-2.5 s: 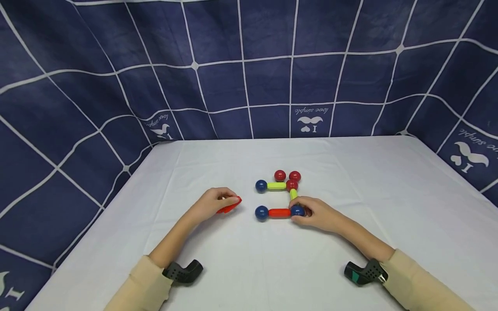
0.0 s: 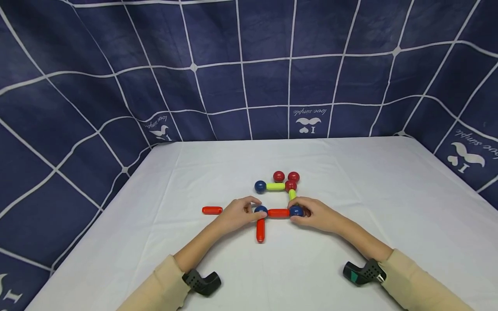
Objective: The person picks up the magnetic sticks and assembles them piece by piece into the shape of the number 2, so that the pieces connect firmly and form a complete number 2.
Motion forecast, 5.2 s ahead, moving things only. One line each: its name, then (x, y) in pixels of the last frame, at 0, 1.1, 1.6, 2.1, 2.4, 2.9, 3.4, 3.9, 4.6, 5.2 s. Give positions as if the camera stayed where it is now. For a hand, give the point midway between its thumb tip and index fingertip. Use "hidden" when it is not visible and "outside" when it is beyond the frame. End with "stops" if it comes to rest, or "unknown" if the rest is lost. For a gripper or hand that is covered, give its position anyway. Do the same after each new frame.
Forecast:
red magnetic ball: (293, 177) (293, 177) (293, 177) (297, 172) (291, 170) (282, 199) (276, 233) (266, 255) (262, 253) (262, 250)
right hand: (286, 217) (294, 188) (293, 176) (294, 170) (286, 169) (276, 202) (271, 242) (261, 263) (258, 262) (256, 258)

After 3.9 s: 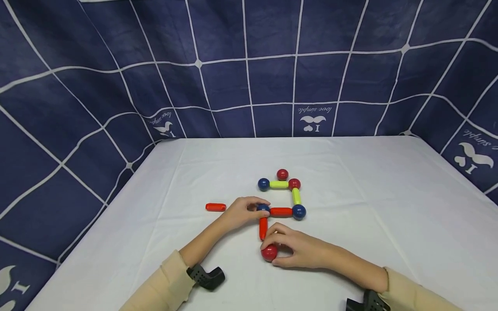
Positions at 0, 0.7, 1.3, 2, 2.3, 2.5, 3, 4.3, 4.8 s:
red magnetic stick: (216, 206) (216, 206) (216, 206) (216, 206) (216, 206) (216, 206) (216, 206) (243, 199) (284, 232)
red magnetic ball: (269, 252) (265, 251) (265, 248) (263, 247) (263, 247) (263, 247) (267, 245) (269, 242) (269, 242)
left hand: (267, 211) (267, 211) (267, 211) (267, 211) (267, 211) (267, 211) (265, 209) (240, 203) (280, 237)
right hand: (264, 261) (261, 259) (259, 255) (281, 218) (293, 210) stops

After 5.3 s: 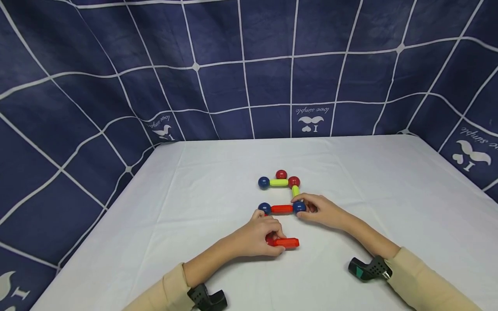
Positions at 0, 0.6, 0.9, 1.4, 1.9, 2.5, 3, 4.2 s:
red magnetic ball: (281, 175) (281, 175) (281, 175) (281, 175) (281, 175) (286, 170) (296, 170) (309, 240)

